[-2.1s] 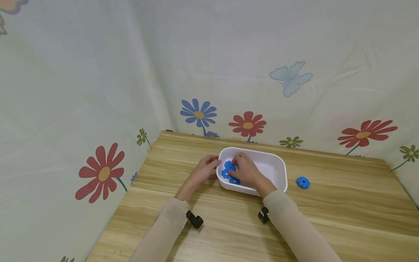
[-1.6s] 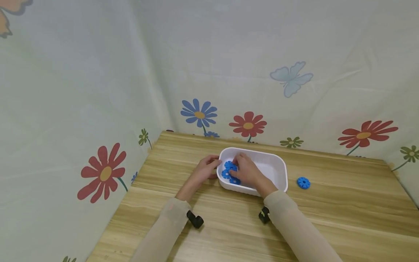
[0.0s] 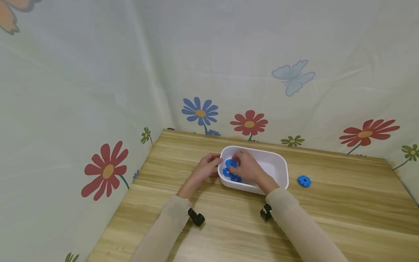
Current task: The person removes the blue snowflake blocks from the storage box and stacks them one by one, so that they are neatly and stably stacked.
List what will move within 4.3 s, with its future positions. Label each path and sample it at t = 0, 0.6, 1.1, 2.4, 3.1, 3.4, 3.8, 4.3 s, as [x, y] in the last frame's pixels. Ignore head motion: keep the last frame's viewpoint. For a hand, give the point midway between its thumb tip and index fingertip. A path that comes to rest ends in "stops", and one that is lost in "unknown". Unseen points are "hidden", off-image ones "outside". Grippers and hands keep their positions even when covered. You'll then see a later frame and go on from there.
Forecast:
blue snowflake block: [232, 164] [260, 159] [297, 167] [305, 179] stops
right hand: [226, 164] [253, 159] [289, 166] [296, 179] [295, 179] [294, 179] [293, 171] [259, 166]

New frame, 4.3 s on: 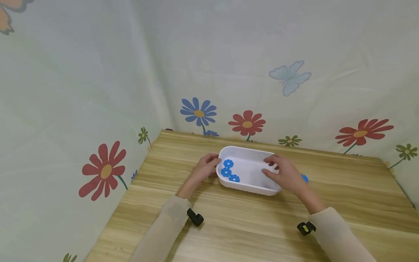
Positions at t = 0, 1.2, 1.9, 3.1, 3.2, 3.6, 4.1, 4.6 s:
right hand: [257, 166] [223, 162] [224, 163] [224, 166] [224, 166] [224, 165] stops

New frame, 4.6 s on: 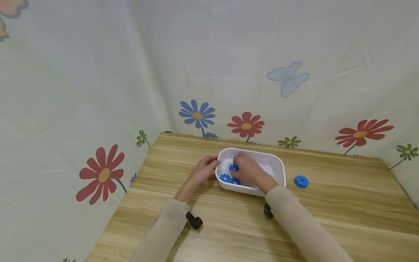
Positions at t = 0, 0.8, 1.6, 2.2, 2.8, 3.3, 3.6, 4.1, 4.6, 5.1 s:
blue snowflake block: [234, 167] [267, 164] [302, 177] [302, 180] stops
right hand: [226, 167] [260, 165] [293, 175] [294, 179] [292, 179] [291, 179] [292, 179] [287, 167] [246, 176] [232, 178]

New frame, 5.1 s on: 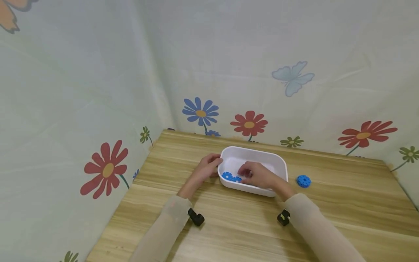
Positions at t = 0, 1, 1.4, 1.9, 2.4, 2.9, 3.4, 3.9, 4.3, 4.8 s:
blue snowflake block: [237, 180] [239, 178] [240, 177] [241, 177] [241, 175] [244, 174] [253, 171] [281, 164] [299, 169] [306, 176]
right hand: [234, 176] [234, 176] [233, 175] [234, 174] [234, 173] [234, 174] [242, 172] [269, 163] [288, 165] [295, 172]

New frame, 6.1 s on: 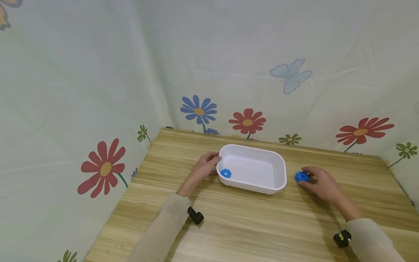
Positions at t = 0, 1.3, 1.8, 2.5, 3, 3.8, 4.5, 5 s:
blue snowflake block: [226, 173] [226, 173] [226, 173] [225, 173] [228, 172] [229, 172] [229, 172] [234, 168]
right hand: [294, 174] [273, 166] [237, 171] [221, 172] [222, 172] [222, 171] [222, 172] [228, 169]

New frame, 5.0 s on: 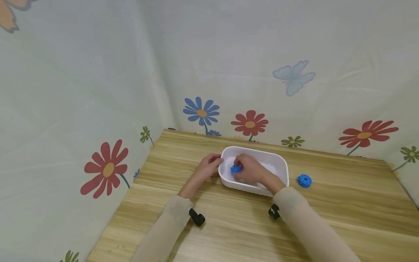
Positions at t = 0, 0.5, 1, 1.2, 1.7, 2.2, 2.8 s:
blue snowflake block: [236, 170] [263, 164] [291, 164] [299, 167] [306, 177] stops
right hand: [230, 170] [255, 164] [283, 163] [290, 165] [296, 175] stops

